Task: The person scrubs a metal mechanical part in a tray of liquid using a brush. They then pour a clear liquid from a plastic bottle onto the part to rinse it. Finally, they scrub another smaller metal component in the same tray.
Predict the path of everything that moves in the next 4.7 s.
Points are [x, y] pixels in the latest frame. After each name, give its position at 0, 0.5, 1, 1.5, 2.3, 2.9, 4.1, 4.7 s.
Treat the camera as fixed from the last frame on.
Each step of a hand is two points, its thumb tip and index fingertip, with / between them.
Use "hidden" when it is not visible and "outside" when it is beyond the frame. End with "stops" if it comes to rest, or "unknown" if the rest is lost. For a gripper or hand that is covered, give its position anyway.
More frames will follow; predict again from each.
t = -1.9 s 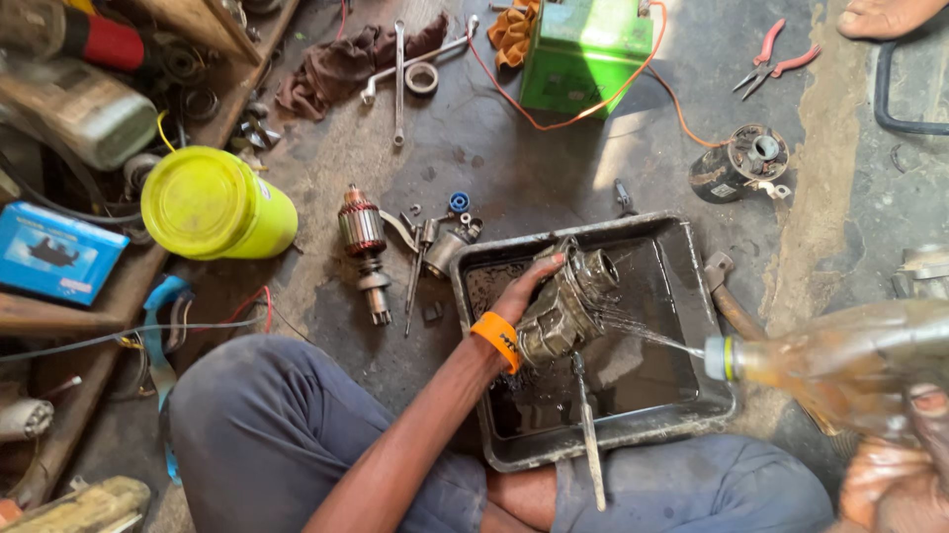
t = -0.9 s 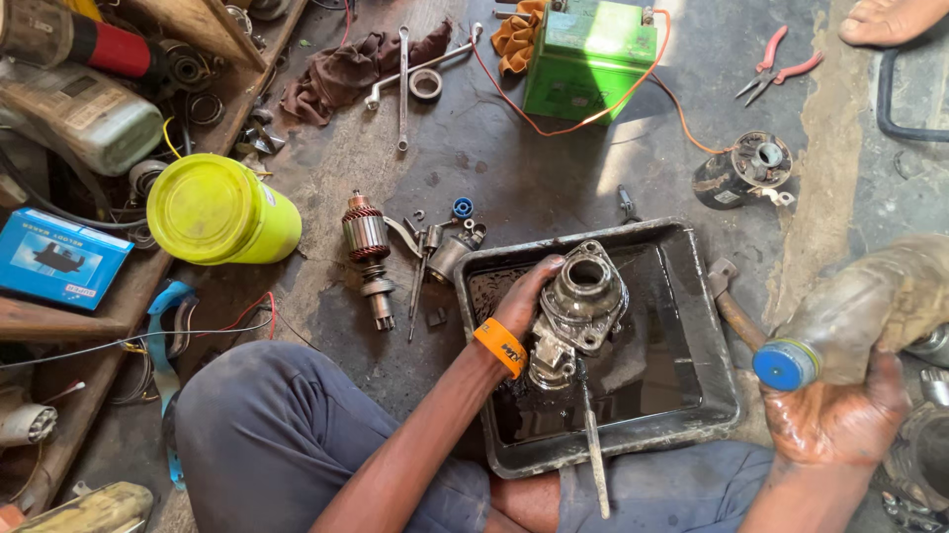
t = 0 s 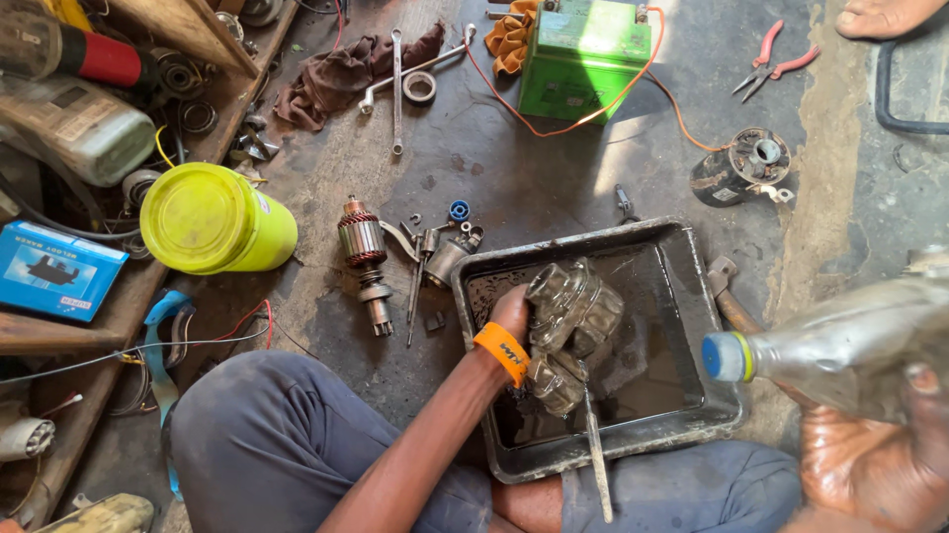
metal starter motor housing: [569, 329] [581, 340] [587, 338] [580, 342] [609, 341] [613, 352] [593, 327] [596, 318]
clear plastic bottle with blue cap: [853, 352] [819, 346] [838, 376] [822, 382] [850, 305] [862, 311] [872, 343] [870, 379]
left hand: [543, 277]/[563, 285] [570, 283]/[594, 281] [591, 303]/[592, 280] [583, 292]/[587, 286] [587, 290]/[602, 280] [606, 290]/[620, 298] [587, 286]/[589, 282] [586, 275]/[525, 258]
right hand: [907, 396]/[917, 339] [840, 369]/[919, 319] [856, 379]/[931, 336] [851, 382]/[923, 338] [869, 348]/[842, 315] [889, 360]/[843, 311] [907, 391]/[911, 342] [909, 405]/[877, 380]

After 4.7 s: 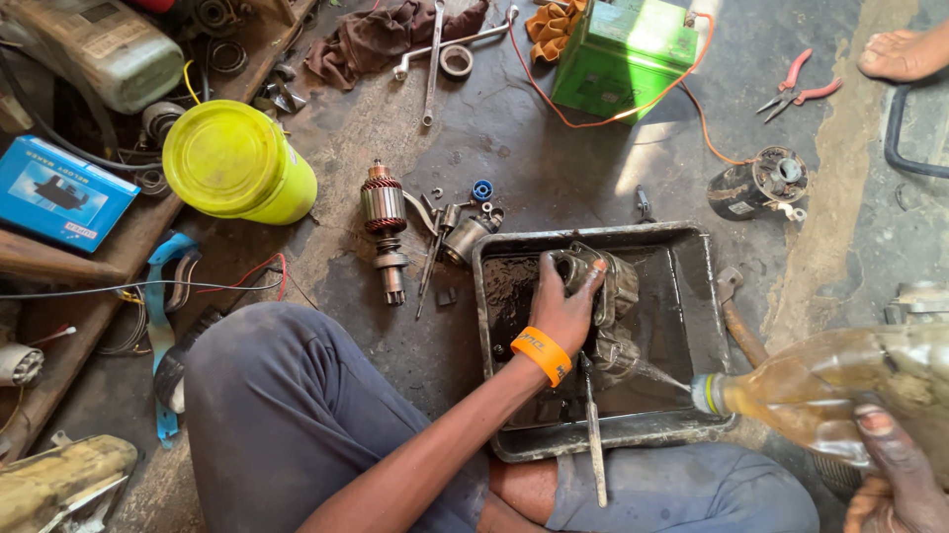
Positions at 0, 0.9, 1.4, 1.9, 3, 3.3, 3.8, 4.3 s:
metal starter motor housing: [608, 311] [609, 298] [579, 327] [582, 339] [566, 330] [571, 333] [567, 315] [582, 302]
clear plastic bottle with blue cap: [853, 392] [899, 335] [948, 357] [913, 355] [877, 346] [880, 374] [842, 381] [853, 386]
left hand: [605, 268]/[542, 246] [617, 310]/[606, 269] [592, 362]/[568, 286] [575, 346]/[572, 313] [543, 325]/[549, 298] [570, 336]/[549, 293] [553, 304]/[508, 280] [541, 298]/[561, 295]
right hand: [888, 418]/[857, 395] [908, 382]/[884, 345] outside/[934, 372] [947, 398]/[915, 369] [906, 378]/[882, 341] [876, 400]/[928, 366] [880, 419]/[892, 368] [891, 426]/[910, 386]

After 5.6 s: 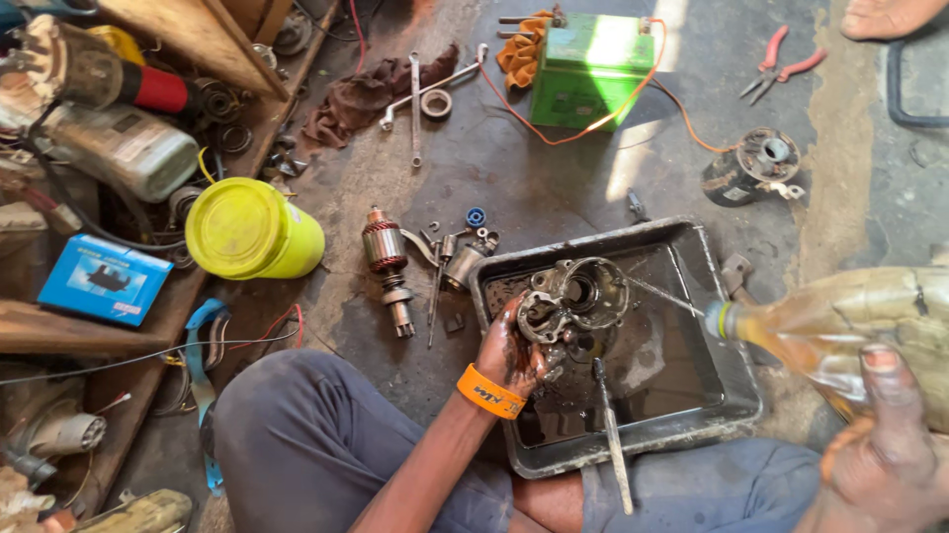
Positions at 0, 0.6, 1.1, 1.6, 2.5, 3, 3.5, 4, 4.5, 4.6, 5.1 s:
metal starter motor housing: [572, 301] [571, 306] [575, 303] [578, 302] [583, 308] [581, 318] [568, 292] [573, 293] [585, 304] [588, 307] [599, 320]
clear plastic bottle with blue cap: [860, 338] [855, 344] [850, 340] [842, 326] [843, 311] [897, 303] [922, 344] [849, 345] [843, 351] [842, 353] [850, 350]
left hand: [523, 292]/[552, 287] [521, 296]/[553, 291] [533, 297]/[564, 300] [535, 298]/[565, 300] [537, 301]/[566, 302] [555, 312]/[567, 292] [564, 308]/[559, 291] [566, 312]/[563, 305] [592, 351]/[572, 296] [591, 351]/[575, 296] [603, 370]/[592, 306]
right hand: [862, 366]/[886, 349] [867, 372]/[880, 353] [849, 363]/[876, 346] [828, 345]/[879, 314] [824, 319]/[909, 294] [819, 328]/[840, 288] [884, 379]/outside [804, 372]/outside [815, 370]/[907, 335] [817, 371]/[929, 333] [825, 366]/[943, 324]

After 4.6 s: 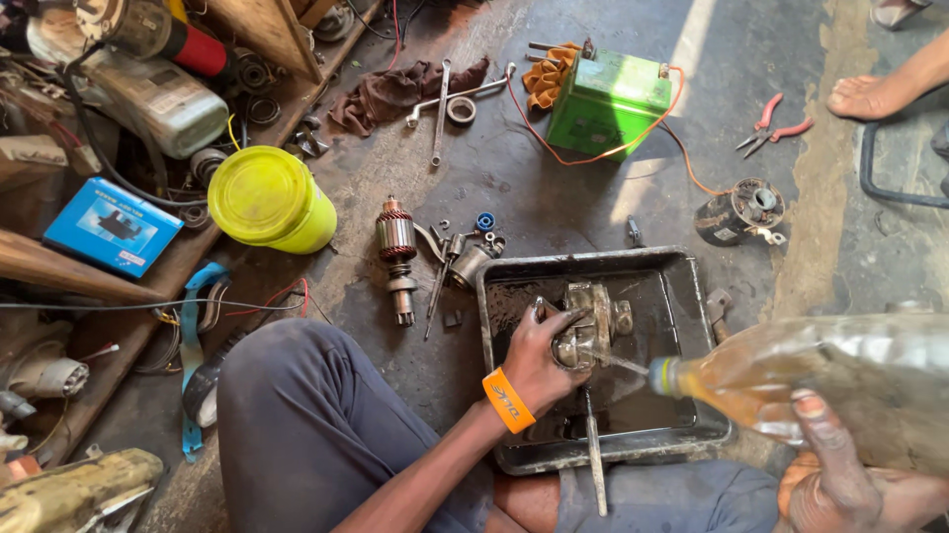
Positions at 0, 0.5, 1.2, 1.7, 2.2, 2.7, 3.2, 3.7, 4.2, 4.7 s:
metal starter motor housing: [592, 324] [604, 336] [586, 344] [582, 336] [575, 334] stops
clear plastic bottle with blue cap: [830, 388] [840, 385] [847, 388] [823, 385] [811, 383] [810, 382] [827, 391] [823, 393] [832, 377] [831, 330]
left hand: [590, 366]/[581, 312] [602, 385]/[598, 323] [585, 352]/[574, 317] [558, 324]/[552, 301] [550, 313]/[547, 309] [542, 311]/[542, 308] [550, 321]/[537, 299] [571, 329]/[558, 282] [572, 328]/[555, 277] [524, 297]/[530, 298]
right hand: [808, 402]/[906, 379] [818, 396]/[921, 370] [832, 401]/[938, 370] [818, 403]/[898, 370] [789, 400]/[860, 374] [797, 400]/[858, 369] [823, 404]/[858, 386] [822, 409]/[859, 391] [822, 390]/[899, 358] [812, 358]/[802, 324]

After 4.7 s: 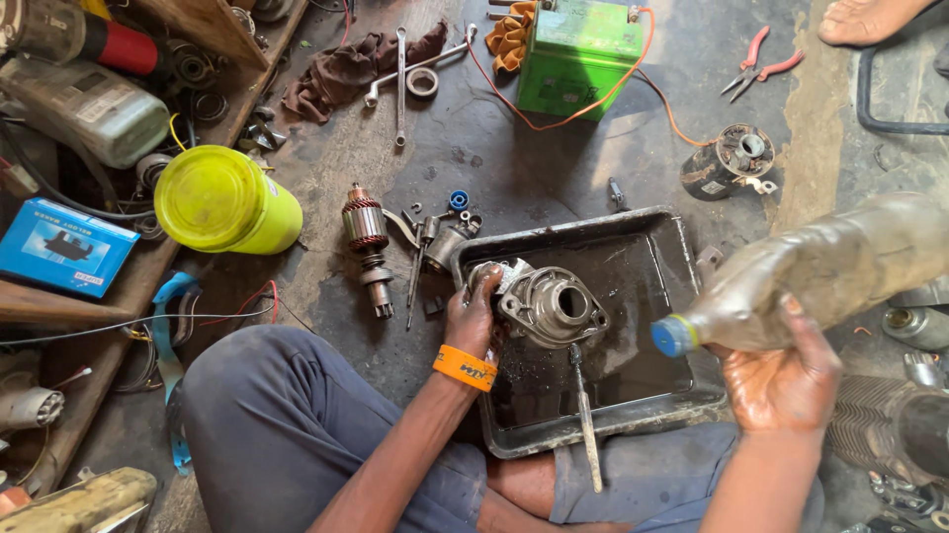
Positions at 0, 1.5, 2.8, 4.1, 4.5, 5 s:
clear plastic bottle with blue cap: [816, 274] [854, 360] [759, 306] [798, 318] [802, 333] [790, 322]
left hand: [495, 272]/[502, 272] [505, 273]/[511, 270] [509, 274]/[497, 273] [500, 265]/[527, 272] [490, 266]/[511, 269] [487, 265]/[506, 263]
right hand: [796, 306]/[786, 271] [864, 365]/outside [705, 325]/[811, 283] [807, 341]/[890, 297] [793, 351]/[876, 321] [765, 337]/[889, 290]

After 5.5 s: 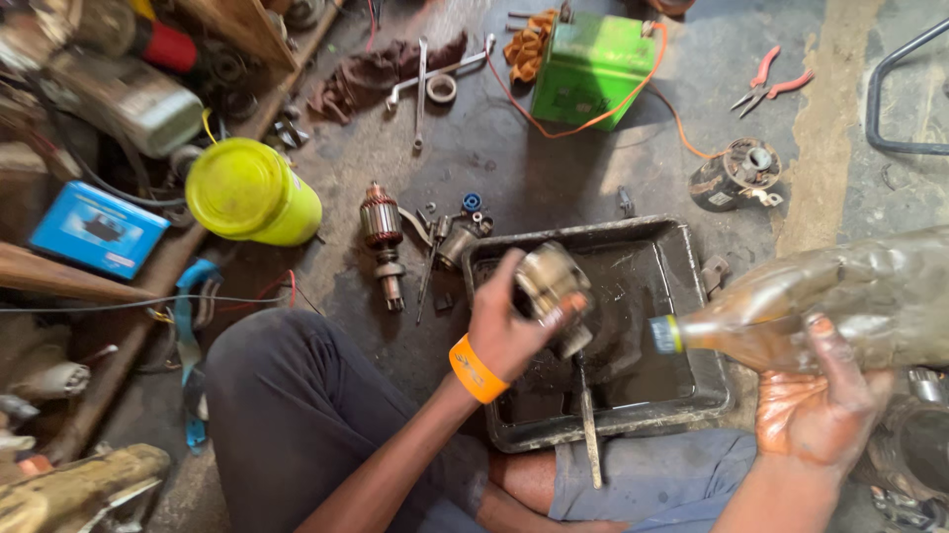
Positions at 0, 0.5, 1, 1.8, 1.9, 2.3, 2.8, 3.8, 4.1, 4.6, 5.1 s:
metal starter motor housing: [553, 293] [629, 338] [523, 336] [548, 339] [546, 339] [547, 338] [551, 337] [560, 351] [558, 350] [568, 350] [563, 343]
clear plastic bottle with blue cap: [823, 306] [914, 264] [889, 299] [837, 371] [824, 373] [809, 378] [831, 379] [808, 373] [778, 360] [793, 389] [776, 349]
left hand: [577, 310]/[551, 275] [576, 444]/[647, 393] [520, 259]/[535, 256] [499, 297]/[526, 293] [498, 298]/[524, 292] [512, 297]/[548, 301] [522, 309]/[537, 304] [527, 317]/[576, 312] [525, 314]/[579, 313] [541, 325]/[565, 320] [537, 317]/[556, 311]
right hand: [823, 328]/[862, 283] [913, 279]/[881, 243] [841, 290]/[819, 263] [794, 390]/[940, 351] [790, 392]/[947, 373] [805, 407]/[900, 355] [827, 418]/[837, 402] [800, 396]/[873, 370] [742, 384]/[871, 348] [770, 422]/[793, 387] [732, 391]/[823, 360]

